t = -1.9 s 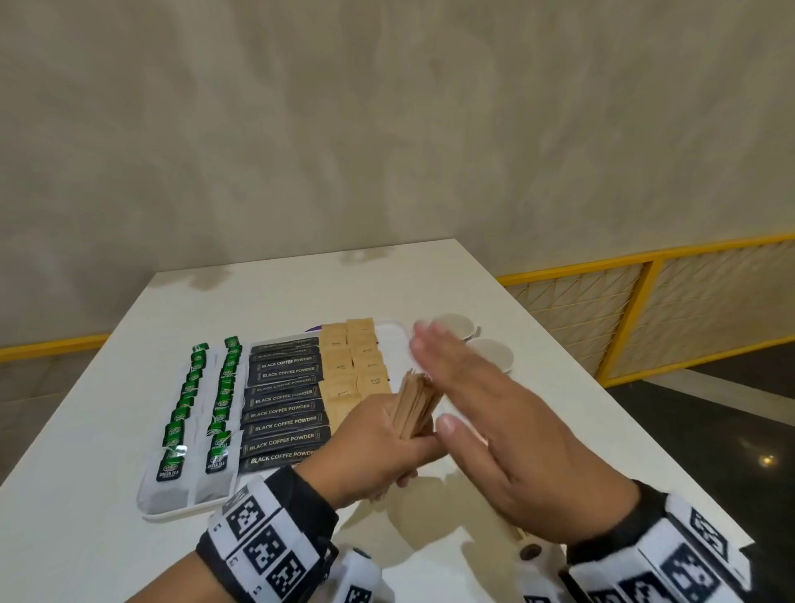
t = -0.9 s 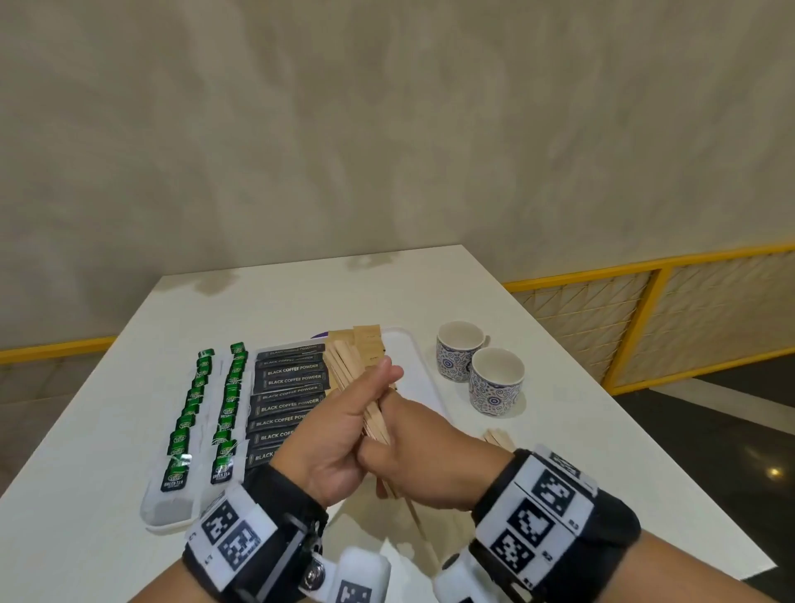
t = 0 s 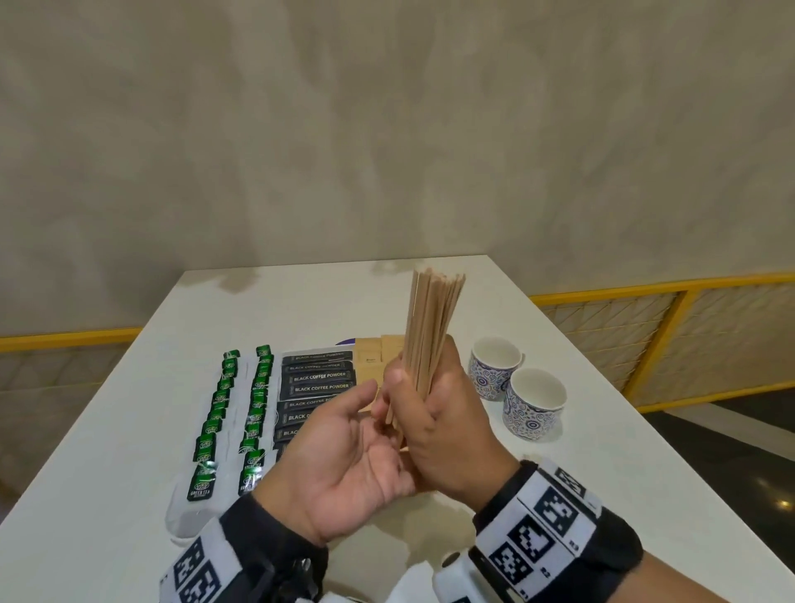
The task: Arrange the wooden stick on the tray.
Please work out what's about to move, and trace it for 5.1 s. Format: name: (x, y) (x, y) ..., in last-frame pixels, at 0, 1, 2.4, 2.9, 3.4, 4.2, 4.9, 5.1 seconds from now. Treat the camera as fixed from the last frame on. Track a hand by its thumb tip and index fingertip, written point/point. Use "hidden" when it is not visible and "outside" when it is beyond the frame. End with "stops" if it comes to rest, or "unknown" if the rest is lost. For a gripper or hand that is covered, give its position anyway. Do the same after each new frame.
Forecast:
bundle of wooden stir sticks: (422, 354) (394, 394) hidden hidden (420, 364) (424, 373) (445, 378) (445, 378)
bundle of wooden stir sticks: (530, 488) (530, 488) (530, 488) (530, 488) (530, 488) (530, 488) (568, 531) (558, 509)
left hand: (381, 382)/(428, 383) (423, 369)/(421, 352) (279, 356)/(287, 356) (284, 365)/(293, 368) (288, 349)/(293, 364) (301, 367)/(299, 365) (356, 412)/(373, 412) (370, 417)/(387, 417)
right hand: (389, 365)/(398, 359) (367, 415)/(351, 384) unknown

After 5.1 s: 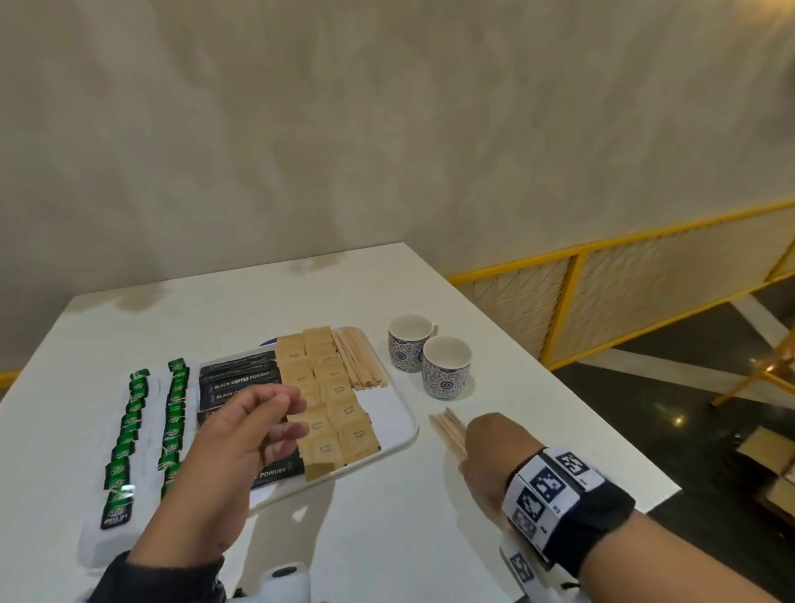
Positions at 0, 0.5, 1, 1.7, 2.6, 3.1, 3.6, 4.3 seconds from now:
bundle of wooden stir sticks: (462, 446) (457, 441) (454, 438) (467, 409) (308, 380) (326, 399) (321, 408) (385, 404)
left hand: (284, 401)/(301, 398) (294, 408)/(311, 405) (310, 409)/(325, 408) (327, 410)/(335, 411) (336, 338)/(329, 356) (375, 388)/(349, 409) (333, 356)/(361, 360) (220, 400)/(236, 396)
right hand: (463, 458)/(478, 452) (475, 450)/(473, 438) (478, 437)/(470, 427) (468, 432)/(471, 431) (342, 385)/(315, 428) (365, 330)/(332, 282) (321, 442)/(325, 421) (366, 392)/(387, 390)

